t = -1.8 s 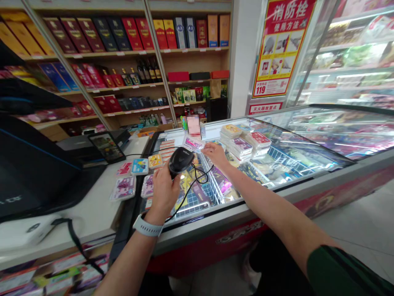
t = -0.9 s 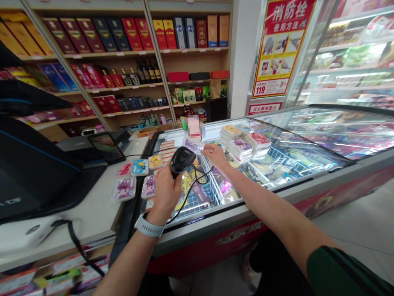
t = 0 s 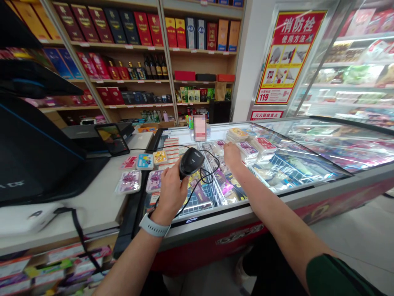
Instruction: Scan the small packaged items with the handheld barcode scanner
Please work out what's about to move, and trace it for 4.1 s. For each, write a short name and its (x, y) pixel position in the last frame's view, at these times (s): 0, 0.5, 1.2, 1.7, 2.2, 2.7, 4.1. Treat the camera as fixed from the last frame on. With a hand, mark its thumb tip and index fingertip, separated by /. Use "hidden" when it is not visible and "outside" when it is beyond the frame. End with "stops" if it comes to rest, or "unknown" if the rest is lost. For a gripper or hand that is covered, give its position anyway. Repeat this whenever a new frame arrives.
black handheld barcode scanner: (191, 162) (187, 163) (181, 158) (183, 155) (185, 157) (186, 158) (189, 161)
purple snack pack: (155, 180) (155, 180) (205, 145) (206, 152) (206, 143) (205, 144) (208, 142)
left hand: (187, 175)/(184, 159) (183, 178)/(179, 160) (181, 170)/(177, 158) (182, 166)/(179, 157) (183, 170)/(180, 158) (183, 173)/(180, 157) (183, 175)/(182, 157)

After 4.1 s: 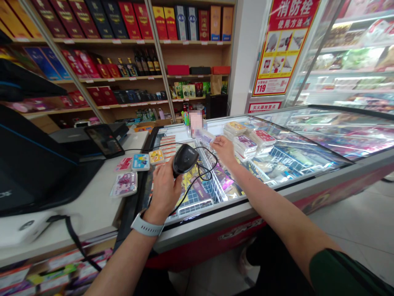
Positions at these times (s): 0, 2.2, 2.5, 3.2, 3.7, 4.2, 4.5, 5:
black handheld barcode scanner: (185, 160) (177, 158) (178, 158) (181, 159) stops
purple snack pack: (205, 138) (220, 139) stops
yellow snack pack: (156, 156) hidden hidden (200, 142) (199, 143) (199, 143) (199, 143) (202, 139)
left hand: (180, 174)/(177, 156) (174, 172)/(167, 154) (174, 173)/(170, 156) (177, 174)/(173, 156) stops

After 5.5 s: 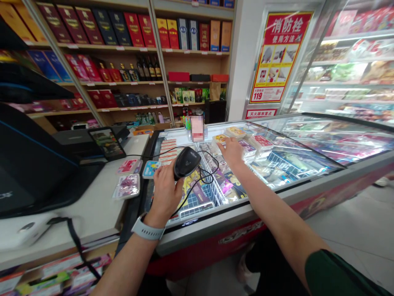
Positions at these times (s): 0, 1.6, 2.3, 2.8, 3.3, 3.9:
blue snack pack: (151, 169) hidden (206, 147) (207, 145) (207, 145) (210, 142)
right hand: (218, 143)/(223, 140) (195, 161)/(190, 154) (212, 150)/(214, 146) (214, 147)/(216, 144) (214, 148)/(216, 144) (219, 145)/(220, 141)

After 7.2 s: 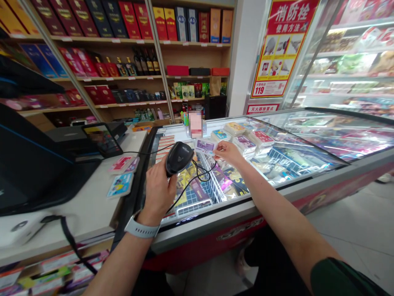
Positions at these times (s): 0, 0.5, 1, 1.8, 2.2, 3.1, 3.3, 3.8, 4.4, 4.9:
purple snack pack: (206, 146) (205, 145) (204, 145) (203, 146) (201, 147) (219, 133) (219, 133) (216, 133) (220, 132) (220, 132)
left hand: (175, 173)/(170, 154) (178, 175)/(174, 155) (179, 175)/(175, 156) (179, 175)/(177, 158) (179, 175)/(177, 158) (179, 176)/(178, 157) (179, 176)/(177, 156) (178, 175)/(176, 156) (169, 174)/(164, 155) (167, 173)/(160, 154)
right hand: (213, 152)/(216, 152) (209, 152)/(215, 151) (208, 152)/(214, 151) (208, 153)/(213, 152) (207, 154)/(211, 153) (226, 135)/(226, 133) (228, 136)/(226, 135) (220, 140)/(215, 132) (140, 163)/(136, 151) (117, 176)/(115, 166)

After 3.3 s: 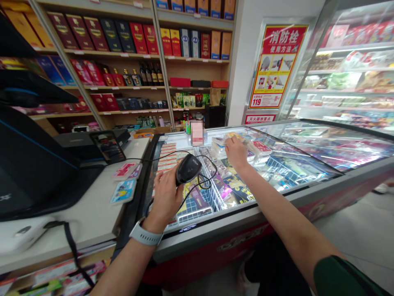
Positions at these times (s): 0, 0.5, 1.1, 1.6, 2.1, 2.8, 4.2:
black handheld barcode scanner: (188, 169) (188, 168) (178, 165) (176, 164) (179, 165) (183, 166) (189, 170)
red snack pack: (124, 170) (124, 170) (124, 170) (125, 173) (160, 170) (203, 168) (203, 150)
left hand: (182, 183)/(181, 164) (181, 182)/(180, 164) (173, 181)/(169, 163) (172, 180)/(166, 161) (174, 180)/(169, 162) (178, 181)/(175, 163) (182, 184)/(182, 164)
right hand: (229, 145)/(226, 144) (220, 149)/(216, 142) (143, 170)/(140, 158) (121, 182)/(119, 173) unknown

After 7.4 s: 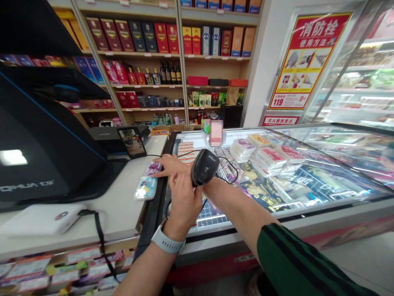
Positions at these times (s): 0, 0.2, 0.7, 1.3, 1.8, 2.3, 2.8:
purple snack pack: (153, 169) (153, 168) (167, 162) (184, 155) (227, 154) (224, 156) (224, 156)

